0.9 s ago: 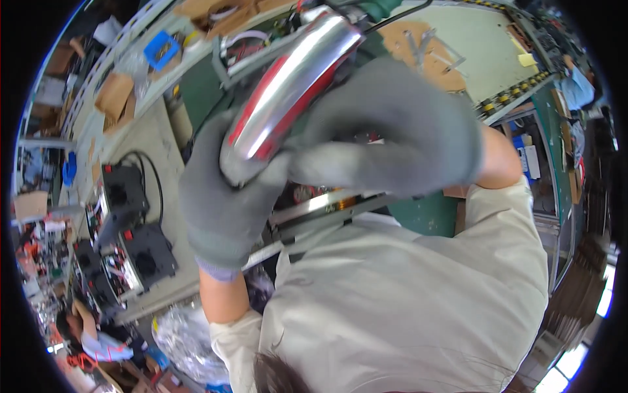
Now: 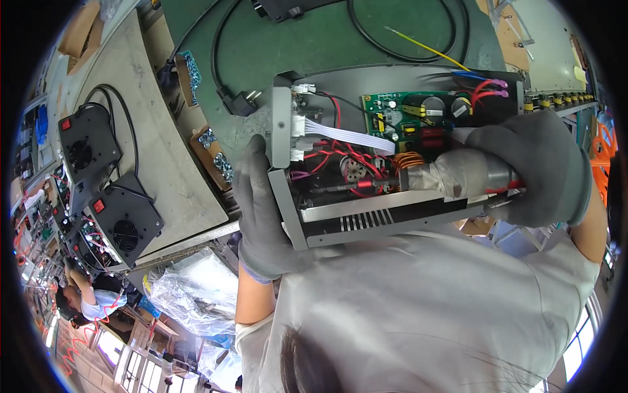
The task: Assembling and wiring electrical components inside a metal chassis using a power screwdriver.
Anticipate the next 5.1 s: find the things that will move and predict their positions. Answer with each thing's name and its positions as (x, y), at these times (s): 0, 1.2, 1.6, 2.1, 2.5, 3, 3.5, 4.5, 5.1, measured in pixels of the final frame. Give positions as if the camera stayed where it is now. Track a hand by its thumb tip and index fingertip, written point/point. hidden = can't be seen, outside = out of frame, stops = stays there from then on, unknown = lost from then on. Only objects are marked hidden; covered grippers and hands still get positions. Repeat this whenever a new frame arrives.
silver and red power screwdriver: (461, 175) (455, 187) (446, 183) (480, 30) hidden hidden outside outside hidden
open metal chassis with wiring: (294, 7) (294, 7) (294, 7) (294, 7) outside outside outside outside outside
left hand: (346, 244)/(256, 145) (312, 202)/(266, 152) (309, 204)/(265, 151) (229, 189)/(176, 108) (303, 9)/outside (314, 2)/outside (309, 4)/outside outside (188, 63)/(183, 61)
right hand: (493, 207)/(474, 146) (488, 205)/(464, 147) (482, 200)/(467, 155) (551, 79)/(521, 11) unknown

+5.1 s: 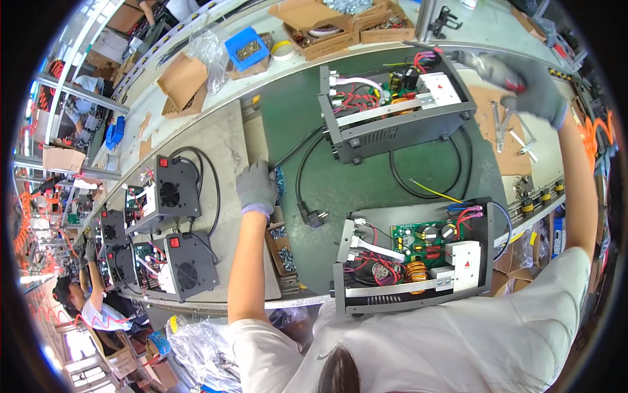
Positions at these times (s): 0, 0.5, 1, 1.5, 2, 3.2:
silver and red power screwdriver: (496, 72) (529, 229) (549, 286) (503, 287) (509, 249) hidden
open metal chassis with green circuit board: (412, 257) (414, 254) (475, 230) (560, 198) (560, 198) hidden
open metal chassis with wiring: (394, 106) (397, 106) (458, 109) (535, 137) hidden hidden
green work pallet: (373, 182) (400, 181) (446, 167) (521, 168) (521, 168) hidden
gray work pallet: (201, 211) (201, 211) (201, 211) (201, 211) (191, 204) (331, 190)
black chassis with fan and red switch: (177, 265) (177, 265) (177, 265) (177, 265) (175, 262) (315, 249)
black chassis with fan and red switch: (165, 194) (165, 194) (165, 194) (165, 194) (164, 197) (288, 153)
left hand: (271, 172)/(266, 169) (313, 235)/(294, 204) (378, 223)/(360, 191) (432, 245)/(437, 209) (242, 266)/(228, 254) (392, 286)/(399, 269)
right hand: (511, 99)/(494, 58) (520, 255)/(534, 221) (541, 296)/(552, 289) (506, 294)/(513, 287) (507, 256)/(509, 259) (493, 251)/(499, 232)

